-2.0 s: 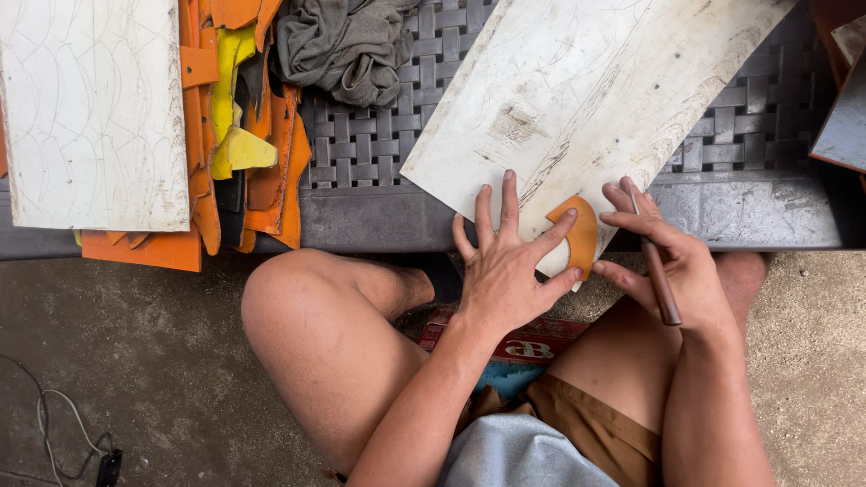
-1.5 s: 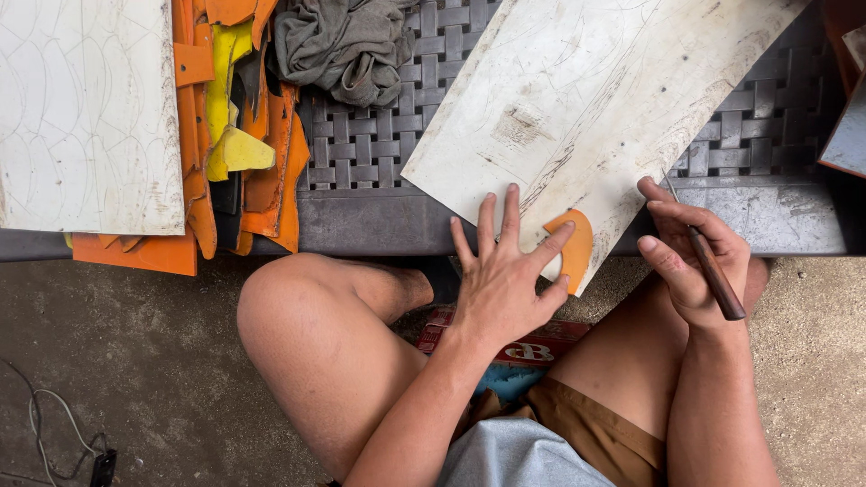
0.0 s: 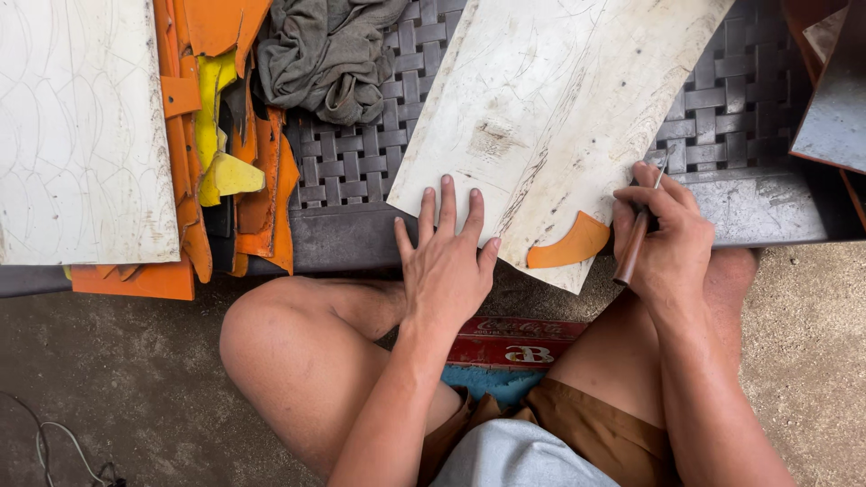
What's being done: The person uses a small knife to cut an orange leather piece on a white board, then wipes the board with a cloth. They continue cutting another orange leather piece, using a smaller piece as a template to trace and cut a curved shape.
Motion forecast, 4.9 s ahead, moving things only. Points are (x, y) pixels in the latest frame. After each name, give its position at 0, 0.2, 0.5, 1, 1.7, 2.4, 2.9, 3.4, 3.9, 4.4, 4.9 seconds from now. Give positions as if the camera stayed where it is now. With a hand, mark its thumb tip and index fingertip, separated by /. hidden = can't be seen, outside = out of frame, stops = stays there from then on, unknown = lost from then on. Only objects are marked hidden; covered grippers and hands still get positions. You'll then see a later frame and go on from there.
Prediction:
white scratched board: (558, 115) (536, 110) (547, 113) (501, 124) stops
small curved orange template: (574, 245) (574, 245) (607, 238) (611, 256) (613, 247) (618, 242) (621, 242) (621, 234) stops
wooden-handled awl knife: (635, 241) (660, 228) (632, 251) (644, 263) (638, 335) (630, 316) (632, 314) (629, 308) (736, 233) (717, 238) (680, 304)
left hand: (497, 238)/(477, 191) (497, 255)/(471, 214) (505, 234)/(449, 178) (508, 271)/(490, 205) (588, 278)/(600, 230) (578, 245)/(606, 207) (585, 255)/(608, 228) (586, 260)/(606, 229) (570, 258)/(602, 225) (574, 261)/(600, 232) (573, 259)/(597, 232)
right hand: (619, 202)/(622, 188) (617, 203)/(643, 192) (598, 241)/(648, 227) (616, 242)/(664, 245) (603, 295)/(634, 297) (598, 290)/(628, 257) (600, 288)/(627, 259) (601, 290)/(627, 260) (681, 202)/(643, 202) (664, 202)/(652, 215) (648, 257)/(646, 254)

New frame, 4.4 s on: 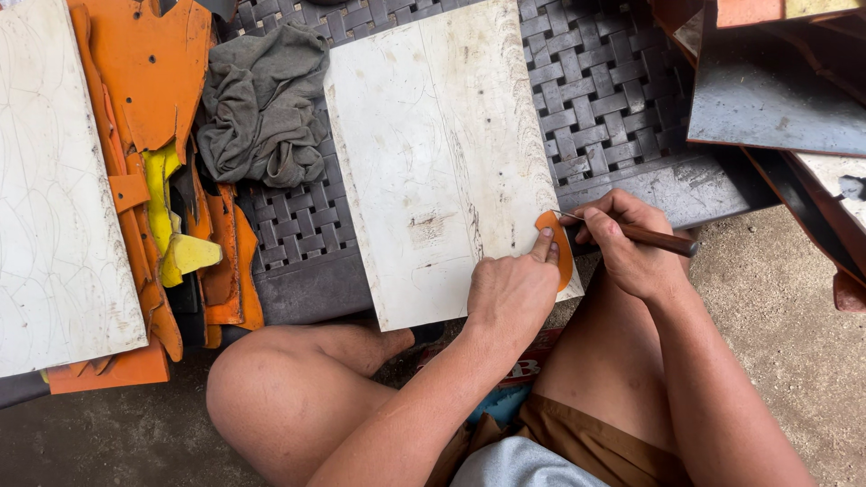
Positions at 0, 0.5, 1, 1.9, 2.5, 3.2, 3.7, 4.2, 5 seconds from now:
small curved orange template: (559, 246) (559, 246) (552, 223) (547, 211) (549, 270) (551, 266) (551, 252) (551, 254) (553, 235)
wooden-handled awl knife: (643, 235) (622, 300) (622, 356) (781, 393) (547, 215) (529, 243) (542, 156) (548, 152) (690, 252)
left hand: (527, 277)/(546, 246) (527, 275)/(544, 246) (548, 261)/(539, 269) (556, 267)/(559, 268) (579, 294)/(574, 275) (583, 303)/(573, 287) (580, 307)/(580, 267) (578, 294)/(565, 264) (578, 295)/(565, 288)
right hand: (592, 211)/(586, 224) (585, 263)/(585, 260) (583, 313)/(570, 311) (723, 304)/(710, 312) (498, 250)/(529, 265) (493, 240)/(526, 238) (505, 184)/(529, 205) (509, 182)/(532, 200) (661, 205)/(646, 201)

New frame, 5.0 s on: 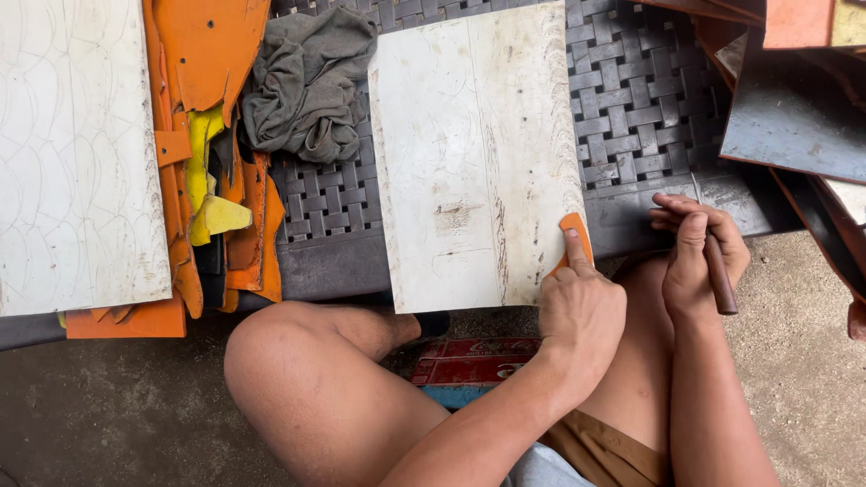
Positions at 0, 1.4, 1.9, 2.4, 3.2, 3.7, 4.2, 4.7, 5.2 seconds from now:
white scratched board: (478, 160) (478, 160) (503, 158) (492, 180) (469, 137) (486, 152) (467, 136) (463, 141) (485, 152)
small curved orange template: (574, 237) (666, 209) stops
wooden-handled awl knife: (714, 264) (609, 296) (616, 324) (616, 327) (621, 324) (615, 326) (615, 319) (610, 317) (601, 320)
crumpled grey cloth: (307, 85) (307, 85) (417, 138) (462, 84) (511, 226) (405, 188) (531, 225) (514, 161) (413, 114)
left hand: (594, 296)/(581, 288) (354, 192)/(324, 172) (421, 209)/(409, 189) (523, 137)/(531, 99) (557, 279)/(562, 246) (465, 236)/(457, 207) (557, 253)/(577, 233) (559, 237)/(572, 221) (477, 190)/(458, 133)
right hand: (691, 214)/(675, 210) (573, 274)/(612, 234) (586, 298)/(619, 312) (581, 294)/(623, 315) (591, 285)/(621, 307) (587, 284)/(623, 308) (589, 283)/(617, 302) (583, 284)/(606, 287) (581, 282)/(601, 258)

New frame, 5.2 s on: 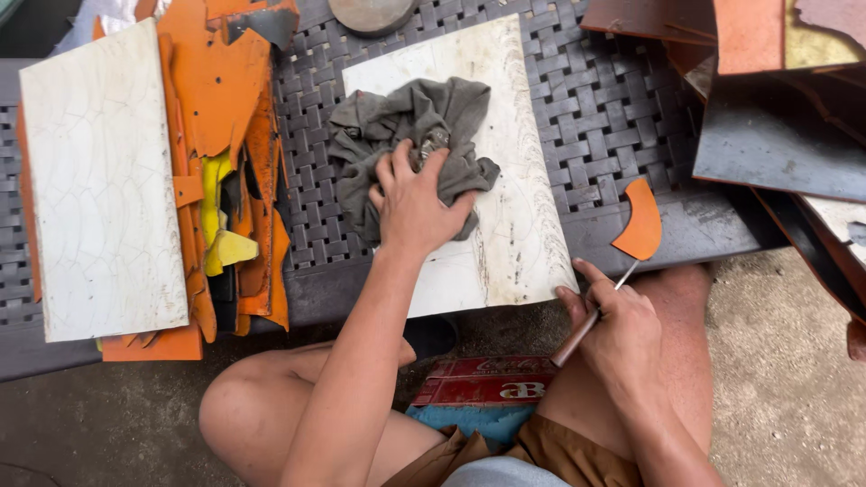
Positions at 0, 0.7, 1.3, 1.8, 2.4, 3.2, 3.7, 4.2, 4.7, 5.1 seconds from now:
white scratched board: (474, 176) (451, 164) (448, 134) (459, 145) (448, 123) (443, 117) (441, 150) (440, 132) (459, 155) (455, 167)
wooden-handled awl knife: (585, 329) (606, 347) (528, 256) (524, 245) (522, 243) (518, 237) (518, 239) (521, 246) (525, 239) (531, 252)
crumpled grey cloth: (410, 146) (495, 201) (450, 215) (391, 61) (471, 179) (465, 188) (462, 65) (447, 193) (362, 104) (354, 274)
left hand: (467, 210)/(447, 161) (517, 243)/(531, 219) (487, 287)/(475, 234) (400, 90)/(395, 57) (474, 217)/(484, 180) (478, 227)/(481, 189) (478, 110)/(470, 73) (467, 215)/(455, 192) (399, 122)/(368, 99) (379, 297)/(351, 276)
right hand: (564, 293)/(581, 270) (593, 305)/(610, 323) (531, 221)/(549, 200) (521, 205)/(537, 202) (522, 203)/(536, 201) (518, 208)/(531, 196) (518, 198)/(533, 197) (519, 204)/(534, 209) (523, 200)/(538, 197) (529, 212)/(543, 195)

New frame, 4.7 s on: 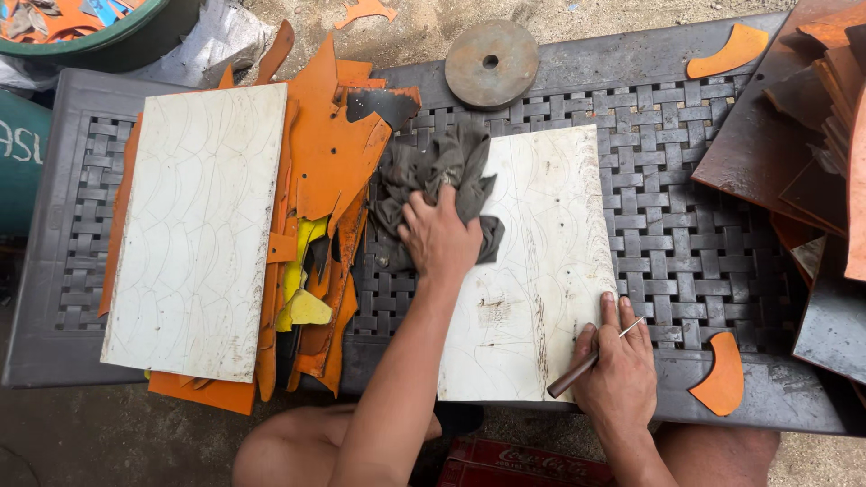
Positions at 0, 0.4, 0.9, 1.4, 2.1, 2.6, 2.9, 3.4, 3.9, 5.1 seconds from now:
wooden-handled awl knife: (582, 368) (587, 383) (590, 397) (596, 438) (584, 431) (584, 428) (584, 429) (630, 441) (650, 459) (648, 462)
crumpled grey cloth: (436, 189) (396, 355) (396, 310) (393, 318) stops
left hand: (474, 222)/(449, 195) (425, 395)/(401, 367) (414, 339)/(375, 302) (455, 393)/(455, 412) (449, 381)/(475, 404) (442, 367)/(459, 418) (442, 384)/(463, 407) (458, 415)/(437, 443) (638, 394)/(588, 371) (650, 402)/(599, 395)
right hand: (587, 330)/(600, 326) (593, 346)/(607, 328) (596, 365)/(613, 361) (579, 405)/(607, 413) (570, 398)/(596, 409) (568, 398)/(595, 413) (569, 397)/(595, 411) (614, 414)/(644, 420) (640, 416)/(665, 448) (643, 419)/(665, 455)

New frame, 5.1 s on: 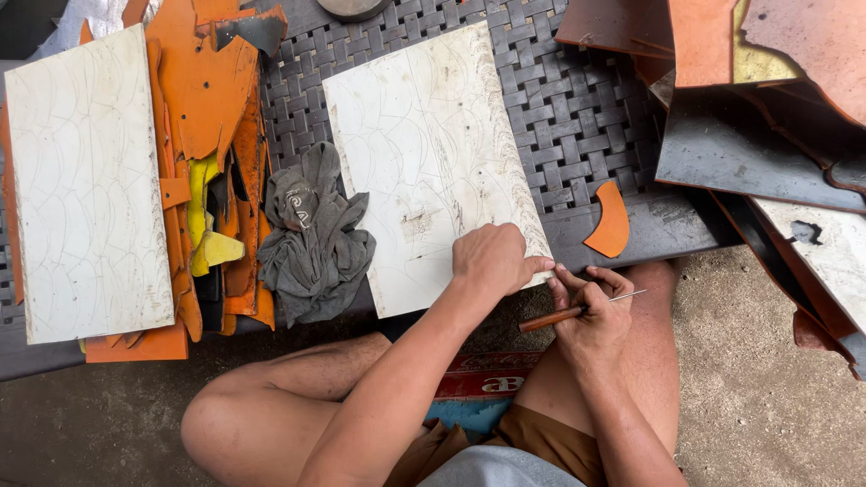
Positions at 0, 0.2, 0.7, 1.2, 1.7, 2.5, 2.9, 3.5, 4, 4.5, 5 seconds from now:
white scratched board: (433, 169) (438, 167) (447, 181) (487, 225) (472, 191) (322, 272) (0, 282) (74, 205) stops
wooden-handled awl knife: (562, 317) (563, 315) (567, 325) (696, 398) (698, 407) hidden hidden hidden (592, 378) (766, 431) (715, 400)
large worn orange-brown sheet: (812, 43) (812, 43) (812, 43) (812, 43) (812, 43) (812, 43) (812, 43) (812, 43) (812, 43) (812, 43) outside
left hand: (557, 265)/(513, 271) (525, 170)/(498, 198) (430, 343)/(449, 351) (477, 344)/(496, 348) (443, 356)/(468, 321) (172, 461)/(184, 401) outside outside (454, 283)/(459, 255) (701, 110)/(688, 131) (822, 76)/(798, 117)
right hand: (553, 282)/(574, 306) (552, 282)/(572, 307) (556, 296)/(578, 320) (683, 341)/(689, 389) (692, 354)/(698, 397) (621, 248)/(637, 263) (593, 242)/(611, 243) (587, 257)/(608, 239) (565, 365)/(583, 323) (778, 407)/(747, 373) (713, 349)/(688, 322)

